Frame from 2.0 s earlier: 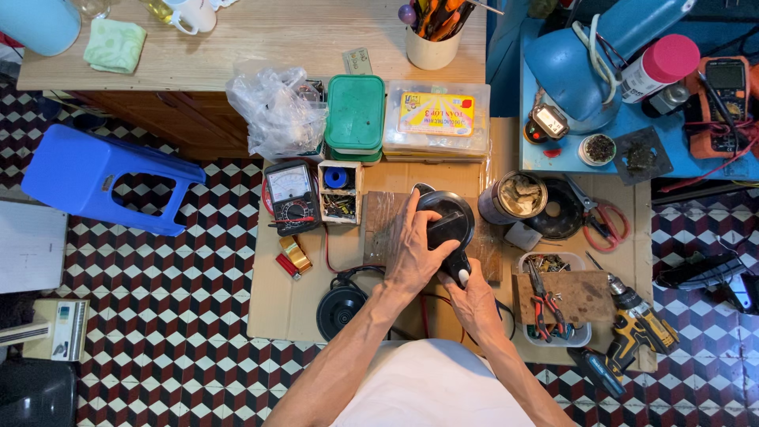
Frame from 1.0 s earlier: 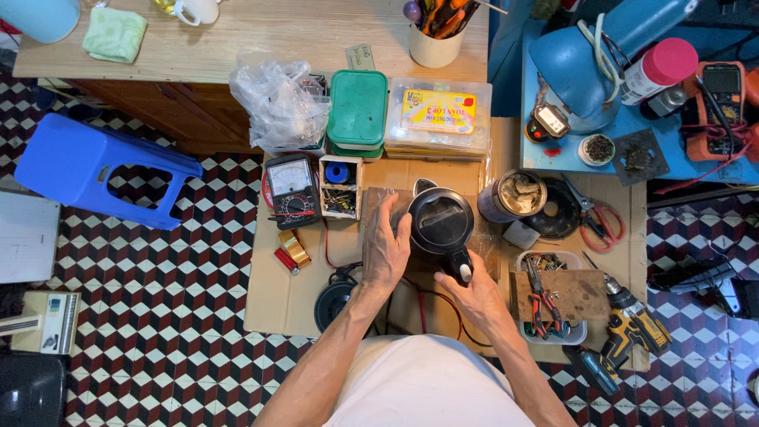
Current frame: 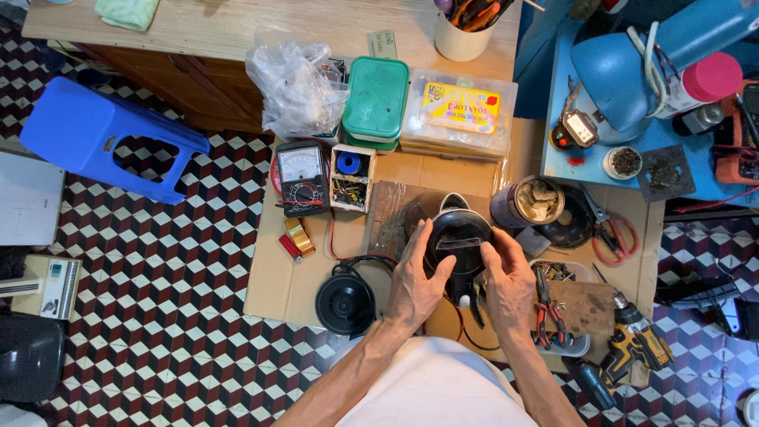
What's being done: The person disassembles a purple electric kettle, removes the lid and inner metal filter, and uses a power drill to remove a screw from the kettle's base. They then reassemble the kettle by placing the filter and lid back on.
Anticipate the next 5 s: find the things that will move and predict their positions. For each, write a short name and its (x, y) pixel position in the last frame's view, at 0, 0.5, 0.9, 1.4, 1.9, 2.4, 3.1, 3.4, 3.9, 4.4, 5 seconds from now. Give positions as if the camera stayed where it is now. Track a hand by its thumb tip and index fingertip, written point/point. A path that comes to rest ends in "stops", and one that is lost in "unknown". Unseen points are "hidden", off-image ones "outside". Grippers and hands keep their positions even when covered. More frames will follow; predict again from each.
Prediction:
purple electric kettle with hinged black lid: (451, 234) (452, 247) (451, 253) (456, 210) (453, 218) (451, 215) (451, 218) (452, 219) (457, 225) (460, 230) (453, 240)
left hand: (451, 260)/(426, 221) (445, 283)/(425, 245) (441, 264)/(428, 241) (417, 227)/(414, 223) (468, 279)/(457, 265) (466, 285)/(453, 268) (466, 273)/(455, 272) (466, 277)/(453, 274) (463, 281)/(444, 267) (470, 258)/(455, 224) (423, 257)/(418, 260)
right hand: (487, 247)/(490, 229) (488, 277)/(498, 254) (483, 273)/(492, 250) (507, 262)/(495, 253) (485, 301)/(478, 293) (486, 305)/(480, 299) (488, 309)/(482, 302) (488, 309)/(482, 304) (485, 319)/(482, 311) (448, 295)/(461, 288) (442, 309)/(453, 294)

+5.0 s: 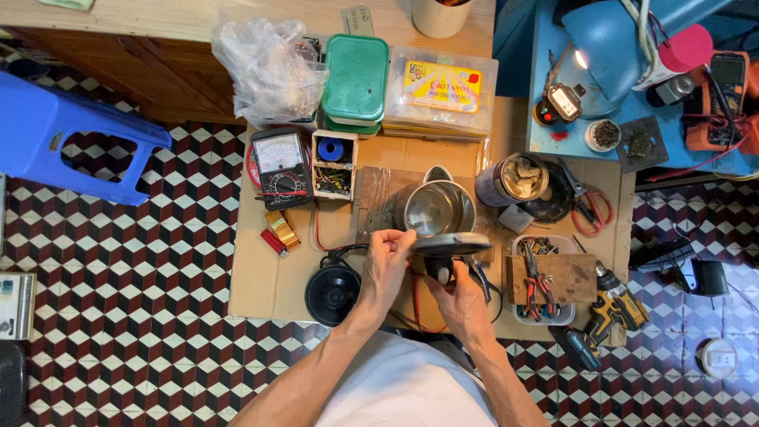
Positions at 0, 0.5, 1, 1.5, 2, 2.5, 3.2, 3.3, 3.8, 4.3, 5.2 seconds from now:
purple electric kettle with hinged black lid: (436, 213) (438, 223) (440, 208) (459, 199) (456, 200) (437, 185) (440, 170) (437, 163) (457, 159) (463, 160) (467, 180)
blue-handled cutting pliers: (477, 273) (477, 273) (477, 273) (477, 273) (477, 273) (472, 259) (495, 271) (547, 273) (544, 247) (557, 239) (581, 218)
left hand: (408, 233)/(402, 236) (431, 259)/(441, 269) (450, 239)/(456, 252) (415, 254)/(440, 237) (409, 217)/(450, 209) (438, 230)/(435, 216) (441, 209)/(443, 212) (440, 209)/(439, 194) (455, 213)/(442, 179) (460, 216)/(438, 172) (462, 217)/(470, 200)
right hand: (429, 283)/(438, 267) (421, 300)/(424, 283) (421, 314)/(452, 253) (445, 298)/(463, 256) (453, 296)/(465, 247) (464, 280)/(485, 250) (495, 266)/(485, 261) (551, 288)/(535, 266) (513, 273)/(577, 216) (532, 275)/(580, 220) (550, 252)/(599, 196)

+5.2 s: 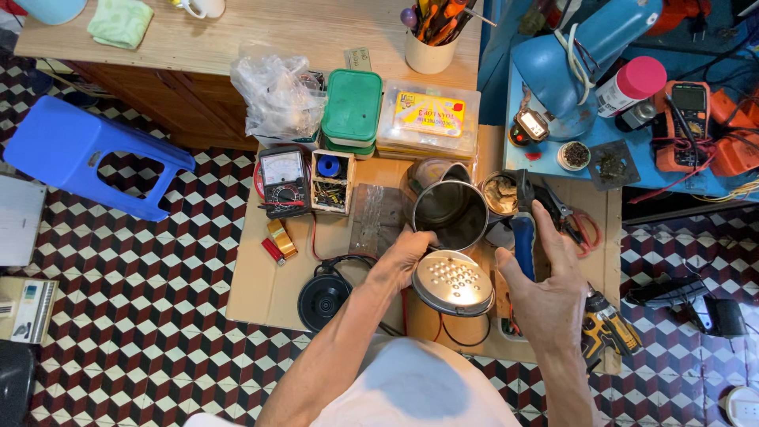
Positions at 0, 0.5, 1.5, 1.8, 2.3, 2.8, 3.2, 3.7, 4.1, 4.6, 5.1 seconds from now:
purple electric kettle with hinged black lid: (445, 209) (441, 208) (431, 201) (435, 208) (428, 212) (426, 206) (421, 207) (426, 220) (427, 230) stops
blue-handled cutting pliers: (523, 225) (490, 228) (543, 202) (540, 235) (493, 241) (557, 224) (520, 224) (456, 309) stops
left hand: (439, 242)/(448, 227) (434, 243)/(419, 216) (422, 236)/(414, 233) (425, 239)/(424, 241) (419, 244)/(422, 248) (417, 242)/(418, 221) (413, 241)/(416, 251) (414, 242)/(421, 249) (415, 255)/(422, 254) (415, 260)/(419, 269) (400, 254)/(408, 255)
right hand: (500, 257)/(537, 205) (476, 253)/(498, 204) (511, 237)/(554, 184) (516, 258)/(547, 225) (478, 265)/(502, 236) (514, 229)/(589, 185) (507, 254)/(533, 212) (457, 284)/(477, 240) (456, 284)/(471, 244) (454, 298)/(470, 260) (452, 299)/(469, 259)

